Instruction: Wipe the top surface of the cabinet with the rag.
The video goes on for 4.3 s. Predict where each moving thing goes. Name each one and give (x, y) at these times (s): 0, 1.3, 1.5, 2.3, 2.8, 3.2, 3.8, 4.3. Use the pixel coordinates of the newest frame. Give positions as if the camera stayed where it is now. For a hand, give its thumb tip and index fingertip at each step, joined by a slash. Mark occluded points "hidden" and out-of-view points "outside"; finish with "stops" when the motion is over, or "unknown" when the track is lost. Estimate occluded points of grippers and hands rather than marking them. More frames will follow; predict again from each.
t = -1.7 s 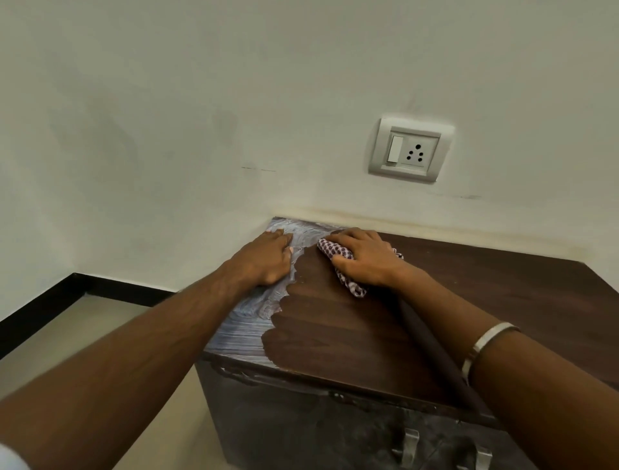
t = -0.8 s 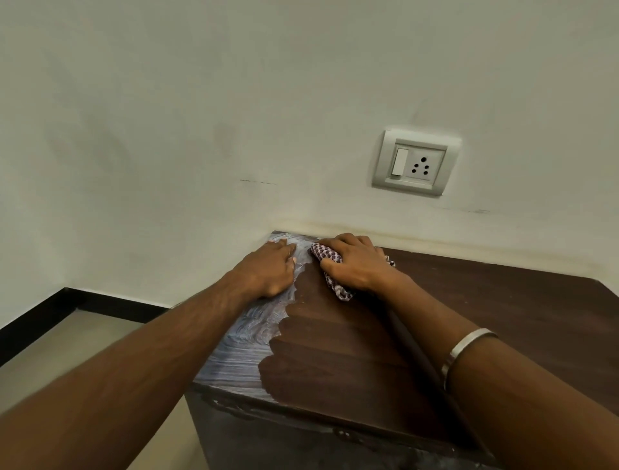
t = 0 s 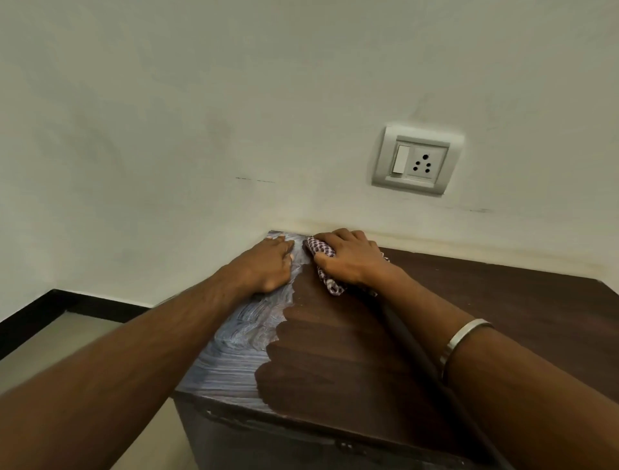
purple and white checkered rag: (329, 265) (314, 268) (307, 267) (310, 282) (308, 287) (313, 300) (303, 327) (304, 353)
left hand: (292, 253)/(291, 236) (272, 262)/(270, 242) (267, 265)/(267, 245) (259, 276)/(259, 253) (259, 278)/(258, 254) (257, 284)/(257, 259) (253, 297)/(251, 268) (249, 306)/(247, 277)
right hand: (314, 251)/(317, 231) (297, 257)/(299, 235) (290, 258)/(290, 235) (293, 271)/(290, 245) (291, 276)/(287, 250) (294, 288)/(288, 259) (281, 313)/(273, 278) (280, 340)/(270, 298)

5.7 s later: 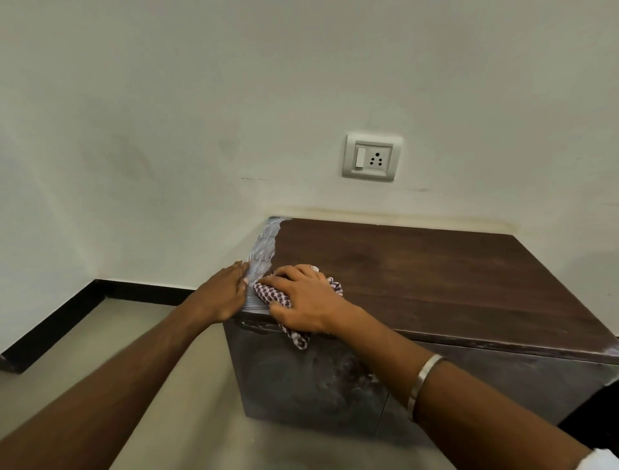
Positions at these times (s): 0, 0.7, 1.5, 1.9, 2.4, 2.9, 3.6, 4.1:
purple and white checkered rag: (286, 305) (290, 310) (272, 317) (264, 315) (261, 313) (258, 314) (253, 302) (265, 286)
left hand: (247, 277)/(246, 259) (238, 282)/(236, 264) (228, 285)/(228, 272) (222, 281)/(229, 279) (213, 278)/(221, 289) (213, 273)/(218, 286) (220, 269)/(230, 283) (227, 263)/(238, 275)
right hand: (270, 301)/(263, 274) (275, 307)/(264, 278) (257, 314)/(244, 285) (248, 312)/(234, 285) (245, 308)/(232, 282) (243, 311)/(225, 286) (237, 296)/(225, 276) (253, 281)/(240, 261)

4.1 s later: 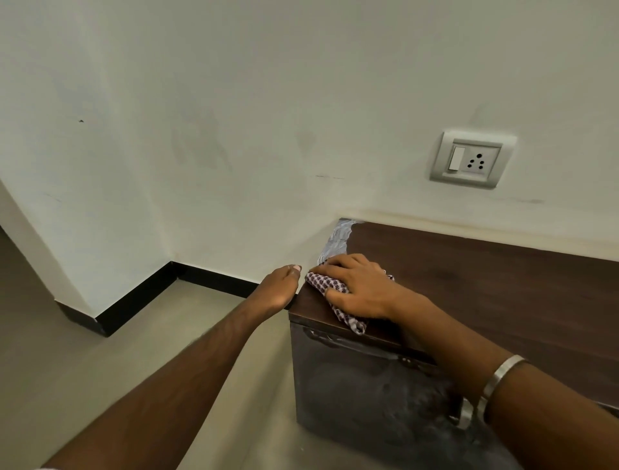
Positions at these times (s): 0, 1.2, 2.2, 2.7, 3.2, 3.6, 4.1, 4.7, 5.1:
purple and white checkered rag: (338, 296) (342, 284) (342, 263) (341, 258) (343, 253) (345, 245) (342, 242) (351, 240) (348, 236)
left hand: (298, 264)/(307, 278) (293, 261)/(300, 263) (307, 256)/(317, 263) (309, 252)/(324, 261) (313, 253)/(325, 266) (319, 259)/(325, 268) (322, 263)/(321, 266) (317, 252)/(327, 259) (312, 249)/(327, 256)
right hand: (326, 288)/(312, 265) (329, 276)/(316, 257) (328, 255)/(322, 237) (328, 249)/(321, 232) (329, 245)/(324, 229) (332, 237)/(329, 221) (330, 233)/(326, 220) (339, 233)/(335, 219) (335, 226)/(336, 212)

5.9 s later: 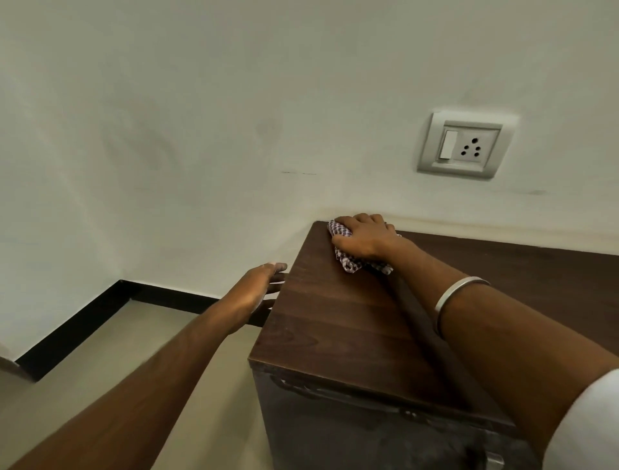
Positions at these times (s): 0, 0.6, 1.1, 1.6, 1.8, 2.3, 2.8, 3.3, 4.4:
purple and white checkered rag: (349, 245) (469, 264) (598, 278) outside outside outside outside outside outside
left hand: (275, 263)/(287, 265) (312, 255)/(304, 242) (385, 253)/(378, 231) (427, 264)/(420, 242) (428, 266)/(421, 245) (506, 307)/(491, 277) (563, 343)/(540, 305) (577, 356)/(549, 315) (527, 355)/(503, 315)
right hand: (334, 236)/(338, 217) (454, 249)/(454, 228) (582, 262)/(582, 241) outside outside outside outside outside outside

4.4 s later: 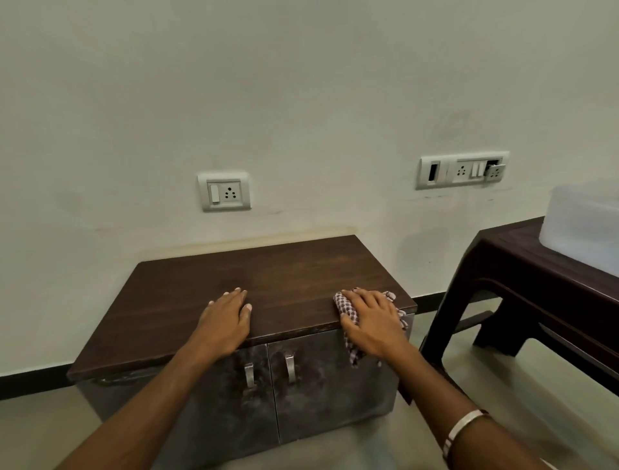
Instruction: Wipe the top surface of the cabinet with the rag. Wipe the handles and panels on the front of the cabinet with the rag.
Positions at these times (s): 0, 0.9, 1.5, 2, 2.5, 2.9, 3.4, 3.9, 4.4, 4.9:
purple and white checkered rag: (354, 321) (184, 355) (132, 368) (169, 351) (254, 347) (272, 397) (260, 406) (263, 399) (266, 383) (264, 382)
left hand: (248, 303)/(245, 288) (142, 326)/(139, 311) (81, 345)/(81, 334) (114, 333)/(112, 321) (206, 339)/(201, 311) (223, 377)/(230, 343) (233, 380)/(247, 379) (223, 367)/(249, 375) stops
right hand: (342, 311)/(345, 287) (143, 369)/(157, 324) (90, 390)/(99, 350) (130, 374)/(128, 337) (237, 352)/(248, 313) (262, 395)/(278, 361) (250, 404)/(262, 368) (244, 418)/(248, 375) (247, 403)/(247, 360) (251, 400)/(248, 360)

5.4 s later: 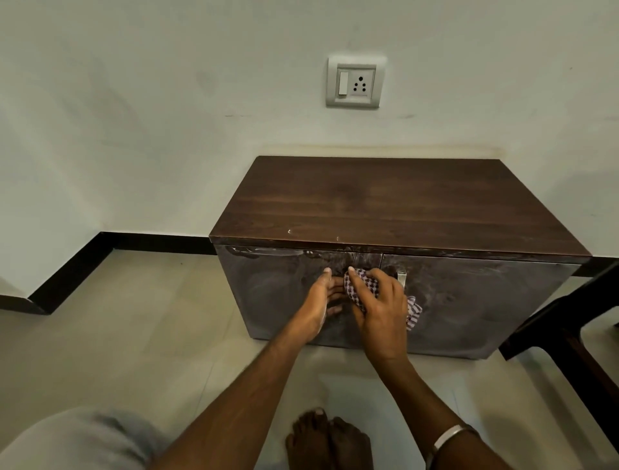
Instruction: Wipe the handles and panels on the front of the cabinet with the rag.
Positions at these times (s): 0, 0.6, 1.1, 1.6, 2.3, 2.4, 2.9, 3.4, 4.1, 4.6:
purple and white checkered rag: (370, 294) (373, 307) (362, 314) (360, 324) (361, 312) (358, 303) (357, 302) (356, 310) (358, 319) (355, 328)
right hand: (354, 308)/(356, 272) (358, 320)/(356, 291) (350, 317)/(358, 299) (357, 303)/(371, 296) (359, 284)/(367, 283) (360, 272)/(369, 275) (358, 273)/(372, 276) (354, 285)/(368, 283) (353, 302)/(365, 294) (353, 300)/(366, 298)

